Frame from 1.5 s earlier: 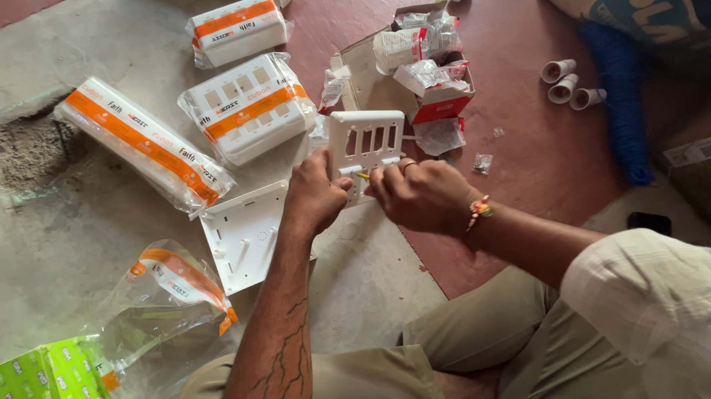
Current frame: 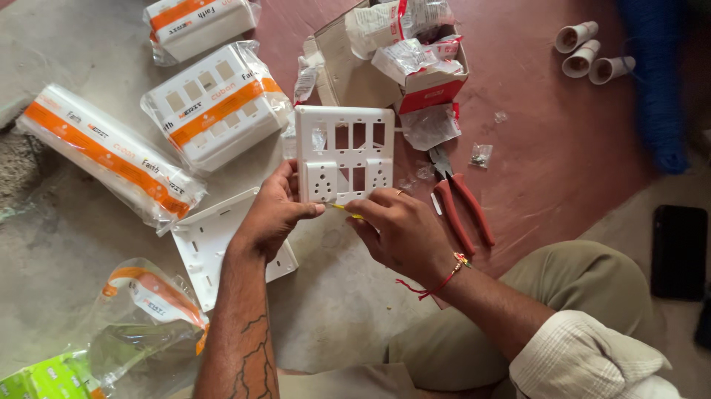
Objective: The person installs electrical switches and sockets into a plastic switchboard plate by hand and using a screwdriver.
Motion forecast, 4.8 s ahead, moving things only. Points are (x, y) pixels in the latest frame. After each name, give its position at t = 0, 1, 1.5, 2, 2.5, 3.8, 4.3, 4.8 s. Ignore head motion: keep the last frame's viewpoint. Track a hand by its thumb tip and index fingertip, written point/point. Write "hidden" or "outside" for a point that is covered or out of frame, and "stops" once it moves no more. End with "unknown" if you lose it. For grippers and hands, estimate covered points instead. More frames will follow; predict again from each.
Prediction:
white switchboard plate with sockets: (345, 155) (362, 160) (358, 157) (364, 160) (356, 157) (348, 167) stops
yellow screwdriver: (353, 213) (348, 210) (360, 209) (365, 213) (385, 186) (380, 212) stops
left hand: (322, 209)/(317, 163) (321, 178)/(333, 171) (324, 197)/(331, 167) (325, 202)/(331, 170) (316, 203)/(325, 166) (328, 222)/(324, 186) (331, 222)/(329, 178) (338, 225)/(337, 178)
right hand: (350, 224)/(349, 210) (348, 222)/(363, 214) (355, 221)/(371, 214) (358, 227)/(367, 204) (377, 200)/(380, 184) (375, 227)/(373, 209) (369, 226)/(380, 212) (368, 224)/(395, 226)

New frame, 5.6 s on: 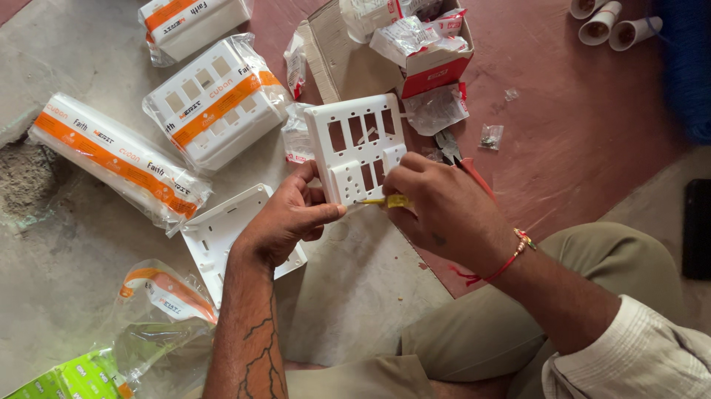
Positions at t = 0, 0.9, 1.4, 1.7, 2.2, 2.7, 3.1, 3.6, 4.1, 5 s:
white switchboard plate with sockets: (357, 150) (359, 151) (337, 159) (336, 162) (338, 159) (341, 157) (337, 159) (343, 157) (348, 155) (341, 152)
yellow screwdriver: (386, 201) (387, 203) (370, 208) (372, 213) (368, 209) (367, 210) (363, 206) (362, 210) (349, 210) (347, 205)
left hand: (341, 211)/(340, 166) (342, 214)/(338, 163) (321, 219)/(322, 170) (319, 220)/(321, 171) (321, 218)/(321, 170) (323, 216)/(328, 172) (318, 189)/(320, 165) (329, 170)/(329, 167) (342, 169)/(342, 172) (334, 163)/(333, 167)
right hand: (384, 212)/(399, 199) (383, 212)/(398, 195) (368, 223)/(376, 210) (361, 225)/(371, 205) (360, 222)/(374, 209) (357, 221)/(372, 211) (359, 221)/(367, 202) (355, 213)/(365, 211) (355, 214)/(359, 226) (354, 203)/(358, 213)

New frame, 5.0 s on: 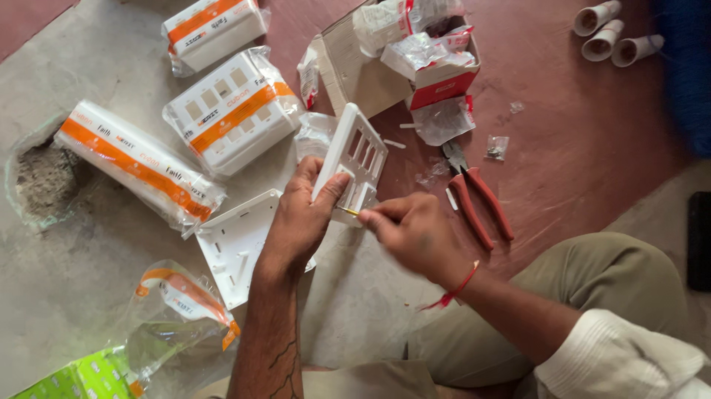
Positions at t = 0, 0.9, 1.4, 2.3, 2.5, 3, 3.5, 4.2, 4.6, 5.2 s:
yellow screwdriver: (355, 213) (360, 213) (365, 210) (358, 209) (359, 209) (369, 208) (361, 209) (349, 208) (357, 207) (356, 207)
left hand: (344, 172)/(343, 176) (318, 163)/(311, 182) (329, 184)/(319, 182) (345, 182)/(329, 178) (346, 180)/(328, 176) (344, 174)/(329, 177) (320, 170)/(317, 179) (325, 171)/(320, 181) (342, 168)/(335, 176) (343, 168)/(341, 178)
right hand: (363, 211)/(367, 221) (352, 224)/(354, 207) (357, 219)/(361, 205) (359, 224)/(375, 211) (355, 217)/(375, 216) (354, 219)/(366, 204) (355, 222)/(359, 201) (356, 228)/(361, 206) (359, 219)/(375, 220) (361, 222)/(368, 207)

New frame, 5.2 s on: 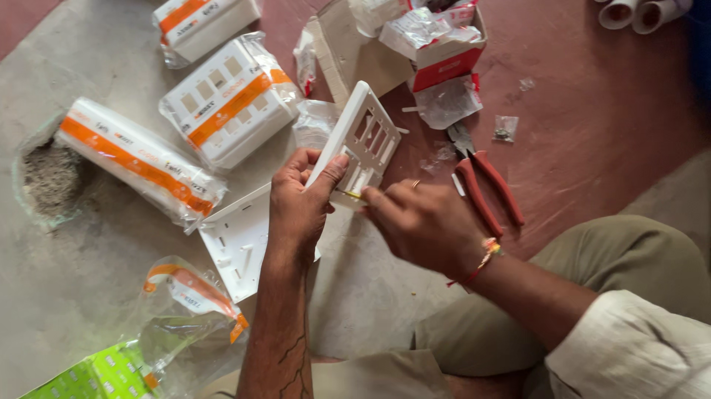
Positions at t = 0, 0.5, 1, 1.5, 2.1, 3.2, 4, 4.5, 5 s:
white switchboard plate with sockets: (355, 145) (354, 142) (329, 149) (342, 161) stops
yellow screwdriver: (355, 196) (353, 195) (374, 166) (368, 176) (352, 178) (368, 184) (357, 187) (350, 186) (361, 188)
left hand: (341, 156)/(340, 166) (340, 154)/(339, 162) (319, 171)/(310, 175) (331, 186)/(332, 157) (334, 183)/(324, 153) (337, 188)/(326, 160) (338, 185)/(323, 161) (338, 183)/(325, 154) (340, 187)/(323, 161)
right hand: (361, 211)/(368, 195) (360, 197)/(365, 208) (362, 180)/(370, 162) (358, 185)/(365, 169) (354, 194)/(365, 174) (356, 197)/(362, 184) (361, 194)/(363, 194) (356, 206)/(361, 188) (361, 191)/(364, 191)

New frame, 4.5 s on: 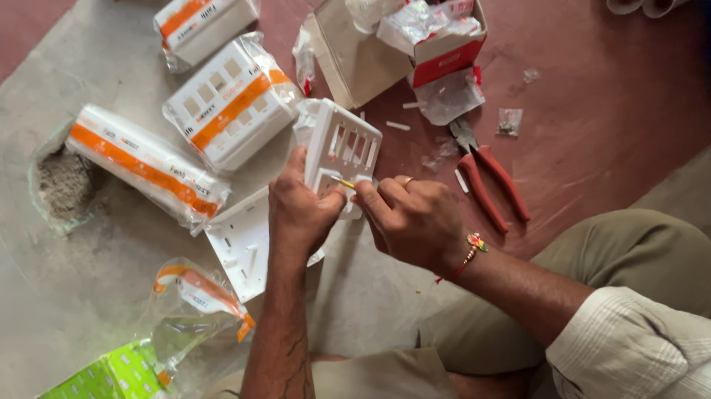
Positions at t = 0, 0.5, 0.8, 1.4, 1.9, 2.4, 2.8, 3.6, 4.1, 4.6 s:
yellow screwdriver: (350, 185) (362, 186) (355, 181) (360, 207) (361, 204) (361, 207) (325, 211) (344, 247) (369, 203) (365, 206)
left hand: (339, 183)/(326, 154) (342, 187)/(325, 162) (337, 177)/(316, 155) (318, 171)/(314, 148) (321, 178)/(311, 156) (325, 179)/(318, 159) (324, 178)/(318, 159) (320, 178)/(314, 163) (322, 183)/(317, 164) (328, 180)/(323, 161)
right hand: (356, 205)/(361, 187) (362, 190)/(365, 190) (350, 190)/(356, 182) (354, 220)/(354, 203) (355, 217)/(357, 203) (352, 220)/(357, 203) (341, 230)/(327, 200) (342, 258)/(329, 235) (361, 214)/(361, 199) (363, 219)/(356, 203)

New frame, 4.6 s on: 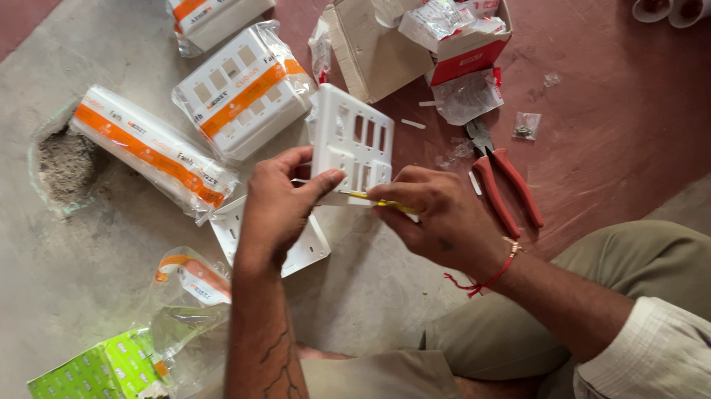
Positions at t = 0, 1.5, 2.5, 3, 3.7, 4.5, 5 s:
white switchboard plate with sockets: (351, 145) (346, 125) (372, 128) (391, 179) (392, 179) (403, 187) (403, 187)
yellow screwdriver: (379, 201) (444, 130) (450, 124) (445, 153) (458, 140) outside (455, 125)
switch in clear and red plastic packet: (392, 9) (392, 9) (392, 9) (392, 9) (392, 9) outside (384, 124)
left hand: (341, 172)/(336, 152) (295, 150)/(306, 144) (379, 177)/(331, 158) (394, 211)/(374, 206) (388, 201)/(368, 210) (374, 169)/(324, 165) (389, 123)/(399, 120)
right hand: (376, 213)/(370, 197) (423, 141)/(426, 132) (405, 152)/(430, 101) (418, 187)/(450, 147) (454, 156)/(460, 141) outside (438, 134)/(436, 152)

